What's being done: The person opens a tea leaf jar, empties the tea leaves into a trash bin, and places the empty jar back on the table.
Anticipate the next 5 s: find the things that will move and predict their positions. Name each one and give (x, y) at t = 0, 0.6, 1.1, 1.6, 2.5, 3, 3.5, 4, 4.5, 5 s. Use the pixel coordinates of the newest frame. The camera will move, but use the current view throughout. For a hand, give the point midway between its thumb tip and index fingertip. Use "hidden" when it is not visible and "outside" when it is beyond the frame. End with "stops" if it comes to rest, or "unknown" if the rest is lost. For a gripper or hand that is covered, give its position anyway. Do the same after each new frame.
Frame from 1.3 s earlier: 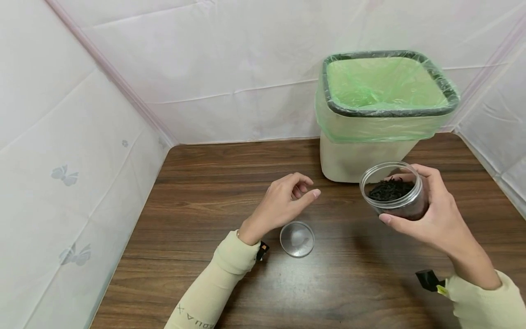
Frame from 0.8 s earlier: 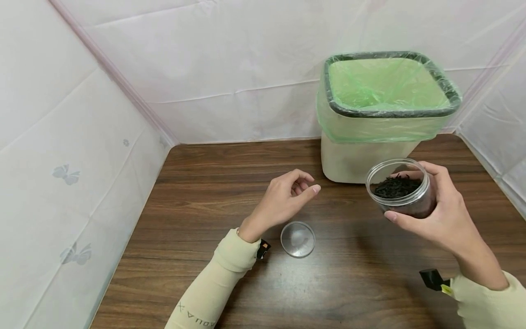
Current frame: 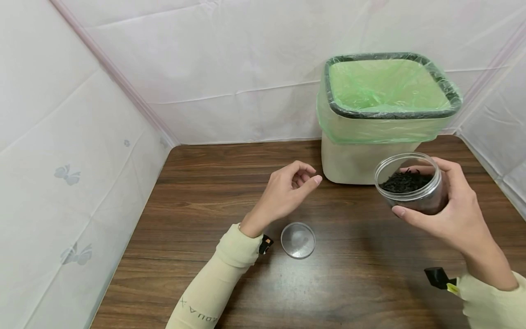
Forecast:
clear plastic tea jar: (412, 186) (418, 182) (424, 178) (428, 174) (438, 168) (446, 164) (451, 158) (457, 155) (464, 151) (470, 145)
left hand: (312, 177) (314, 171) (314, 163) (314, 155) (314, 143) (314, 138) (314, 132) (315, 128) (317, 123) (319, 118)
right hand: (407, 187) (413, 182) (419, 179) (421, 174) (433, 169) (437, 163) (442, 158) (450, 154) (458, 149) (469, 142)

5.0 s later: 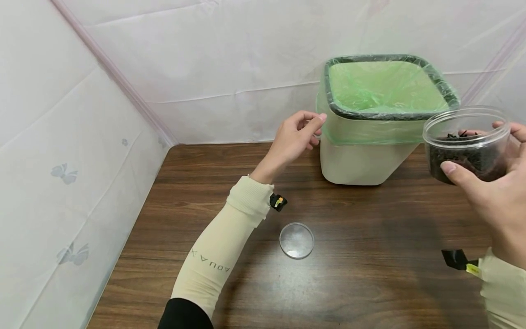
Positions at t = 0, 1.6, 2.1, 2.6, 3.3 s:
clear plastic tea jar: (468, 146) (483, 130) (484, 123) (485, 116) hidden
left hand: (318, 118) (320, 98) (320, 91) (322, 88) unknown
right hand: (467, 143) (480, 125) unknown

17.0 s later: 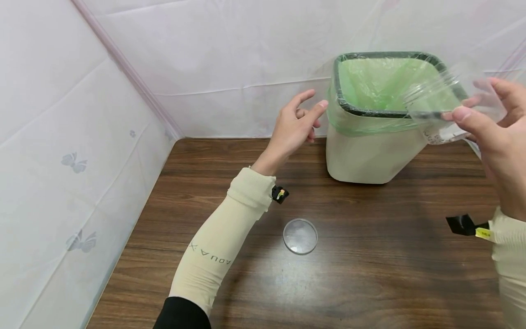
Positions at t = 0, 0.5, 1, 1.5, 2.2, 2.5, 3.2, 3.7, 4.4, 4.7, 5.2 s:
clear plastic tea jar: (448, 104) (451, 114) (444, 123) (438, 129) (428, 140) (424, 145) (418, 154) (410, 161) (400, 168) (398, 172) (392, 179)
left hand: (316, 94) (312, 96) (310, 100) (308, 103) (305, 105) (302, 106) (300, 109) (298, 111) (294, 113) (292, 114) (289, 118)
right hand: (461, 96) (451, 111) (444, 119) (431, 131) (422, 143) (418, 146) (413, 154) (404, 160) (396, 167) (395, 171) (388, 177)

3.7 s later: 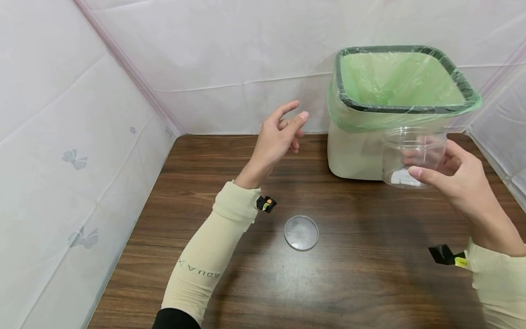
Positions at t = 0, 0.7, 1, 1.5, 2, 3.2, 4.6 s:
clear plastic tea jar: (413, 157) (403, 165) (401, 169) (395, 176) (390, 183) (374, 198) (361, 213)
left hand: (299, 107) (294, 109) (293, 110) (290, 114) (287, 115) (283, 122) (276, 131)
right hand: (407, 157) (398, 164) (398, 167) (391, 174) (385, 181) (368, 197) (356, 214)

